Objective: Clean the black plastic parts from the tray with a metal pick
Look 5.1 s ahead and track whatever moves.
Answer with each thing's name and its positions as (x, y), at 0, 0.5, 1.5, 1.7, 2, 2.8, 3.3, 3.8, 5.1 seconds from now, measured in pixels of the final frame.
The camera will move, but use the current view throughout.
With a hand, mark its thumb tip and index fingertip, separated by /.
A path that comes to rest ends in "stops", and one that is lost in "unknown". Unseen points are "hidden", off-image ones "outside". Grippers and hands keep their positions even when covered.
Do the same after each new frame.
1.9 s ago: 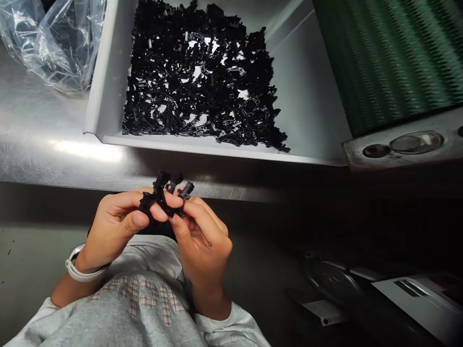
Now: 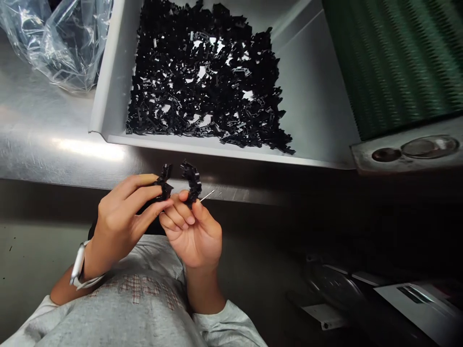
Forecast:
thin metal pick: (206, 196) (197, 191) (151, 212) (157, 217) hidden hidden (166, 233) hidden hidden
curved black plastic part: (192, 181) (184, 176) (132, 215) (133, 216) (134, 223) (126, 225) (123, 230) (133, 231) (115, 237)
curved black plastic part: hidden hidden (119, 203) (134, 196) (133, 199) (133, 204) (143, 200) (139, 200) hidden
curved black plastic part: (164, 183) (161, 173) (155, 171) stops
left hand: (163, 201)/(167, 194) (162, 189)/(165, 179) (117, 175)/(152, 174) (123, 177)/(141, 172) (128, 180)/(134, 177) (126, 185)/(134, 173) (134, 197)/(145, 176) (133, 188)/(153, 173) (125, 217)/(121, 178)
right hand: (189, 196)/(182, 198) (179, 189)/(176, 191) (141, 222)/(126, 231) (137, 214)/(125, 239) (138, 224)/(138, 227) (147, 211)/(143, 205) (153, 210)/(146, 202) (154, 213)/(147, 207) (158, 201)/(164, 194)

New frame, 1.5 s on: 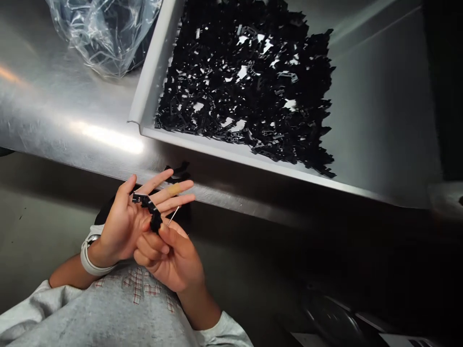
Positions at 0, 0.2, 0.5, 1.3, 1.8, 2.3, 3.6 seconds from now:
thin metal pick: (174, 215) (177, 220) hidden hidden (185, 239) hidden hidden
curved black plastic part: (153, 214) (151, 214) (149, 220) (143, 222) (141, 228) (150, 229) (130, 231)
curved black plastic part: (142, 200) (154, 193) (153, 196) (152, 201) (164, 200) (159, 198) hidden
left hand: (141, 168)/(175, 173) (144, 171)/(165, 170) (150, 175)/(157, 174) (147, 181)/(159, 170) (156, 196)/(172, 175) (155, 185)/(177, 172) (144, 214)/(145, 173)
right hand: (163, 224)/(145, 229) (157, 213)/(139, 235) (154, 223)/(152, 224) (165, 210)/(162, 204) (172, 211)/(167, 202) (172, 214)/(165, 206) (167, 198)/(175, 193)

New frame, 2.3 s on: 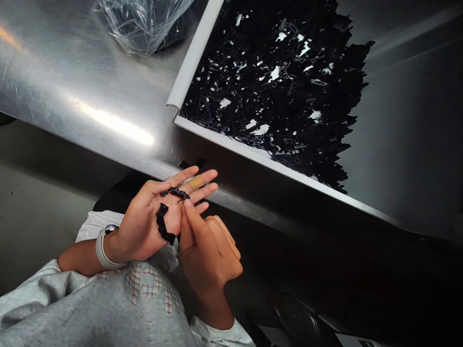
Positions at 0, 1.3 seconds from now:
curved black plastic part: (163, 224) (143, 224)
left hand: (174, 179)/(198, 168) (161, 208)/(165, 164)
right hand: (186, 211)/(181, 202) (170, 192)/(177, 187)

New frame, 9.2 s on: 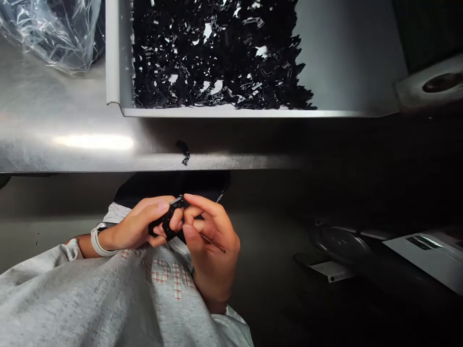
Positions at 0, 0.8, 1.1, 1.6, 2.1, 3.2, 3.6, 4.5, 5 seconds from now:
thin metal pick: (211, 242) (217, 190) (228, 199) (216, 229) (215, 234) (204, 246) (201, 228) (199, 217) (227, 214)
curved black plastic part: hidden hidden (153, 211) (148, 216) (155, 219) (162, 212) (167, 217) (167, 214) (165, 211)
curved black plastic part: hidden hidden (163, 194) (165, 198) (173, 201) (171, 184) (176, 189) stops
curved black plastic part: (176, 207) (176, 195) (179, 193) (174, 188) (181, 186) (183, 192) (189, 189) (192, 182) (196, 184)
left hand: (173, 198)/(163, 224) (166, 172)/(171, 184) (161, 176)/(173, 169) (166, 177)/(187, 168) (174, 186)/(195, 167) (170, 170)/(192, 157) (174, 178)/(198, 160) (175, 181)/(198, 166) (173, 178)/(198, 167)
right hand: (180, 220)/(184, 197) (176, 175)/(177, 180) (185, 176)/(186, 182) (185, 207)/(180, 201) (192, 202)/(183, 199) (184, 209)/(182, 208) (178, 196)/(187, 190) (185, 187)/(184, 177) (203, 189)/(204, 179)

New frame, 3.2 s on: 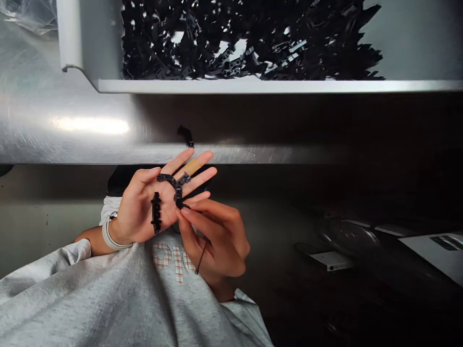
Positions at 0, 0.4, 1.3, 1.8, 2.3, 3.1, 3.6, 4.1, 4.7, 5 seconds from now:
thin metal pick: (201, 257) (199, 237) (198, 223) (232, 219) (229, 230) (205, 172) hidden hidden (200, 191) (183, 218)
curved black plastic part: (156, 212) (160, 219) (160, 216) (157, 214) (159, 212) (139, 211) (129, 209) (125, 210) (130, 214) (128, 213)
curved black plastic part: (168, 180) (172, 188) (176, 192) (174, 191) (175, 188) (154, 179) (141, 175) (140, 176) (147, 182) (145, 179)
curved black plastic part: (180, 190) (188, 188) (191, 179) (197, 182) (197, 176) (164, 164) (153, 158) (153, 159) (160, 164) (159, 162)
curved black plastic part: (186, 136) (186, 136) (186, 136) (186, 136) (186, 136) (186, 136) (186, 136) (195, 127) (164, 146) (169, 149)
left hand: (165, 165)/(194, 146) (169, 175)/(201, 151) (171, 177)/(201, 158) (168, 175)/(200, 161) (170, 172)/(197, 150) (142, 166)/(170, 142) (125, 164)/(152, 125) (119, 158)/(151, 125) (133, 165)/(160, 130) (128, 157)/(158, 129)
right hand: (182, 209)/(178, 210) (174, 195)/(184, 191) (184, 185)/(182, 173) (206, 187)/(207, 176) (200, 188)/(209, 190) (193, 155)/(194, 145) (185, 135)/(192, 136) (193, 134)/(190, 131) (176, 153)/(168, 148) (199, 175)/(195, 165)

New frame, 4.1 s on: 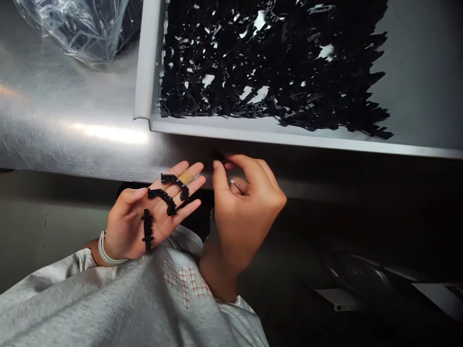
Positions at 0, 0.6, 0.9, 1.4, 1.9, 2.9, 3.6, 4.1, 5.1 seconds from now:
thin metal pick: hidden (228, 225) (209, 248) (179, 286) (167, 284) (185, 298) (217, 262) (190, 246) (162, 212)
curved black plastic part: (148, 229) (152, 234) (149, 232) (153, 223) (152, 209) (156, 213) (103, 189) (101, 205) (119, 212)
curved black plastic part: (163, 198) (170, 204) (167, 200) (164, 192) (166, 195) (174, 199) (116, 170) (115, 184) (134, 194)
curved black plastic part: (177, 183) (184, 189) (182, 186) (175, 177) (178, 181) (189, 184) (122, 151) (123, 163) (141, 173)
curved black plastic part: (219, 158) (192, 175) (194, 176) (185, 167) (187, 171) (200, 175) (125, 138) (126, 148) (144, 164)
left hand: (150, 181)/(176, 149) (162, 188)/(184, 155) (158, 180)/(181, 153) (150, 172)/(168, 150) (153, 175)/(176, 151) (164, 180)/(191, 156) (95, 156)/(113, 123) (93, 165)/(124, 130) (117, 181)/(145, 143)
right hand: (216, 164)/(213, 161) (203, 183)/(199, 180) (225, 207)/(223, 198) (149, 242)/(156, 233) (165, 232)/(157, 227) (167, 247)/(162, 240) (196, 223)/(193, 221) (171, 207)/(163, 201) (145, 184)/(142, 159)

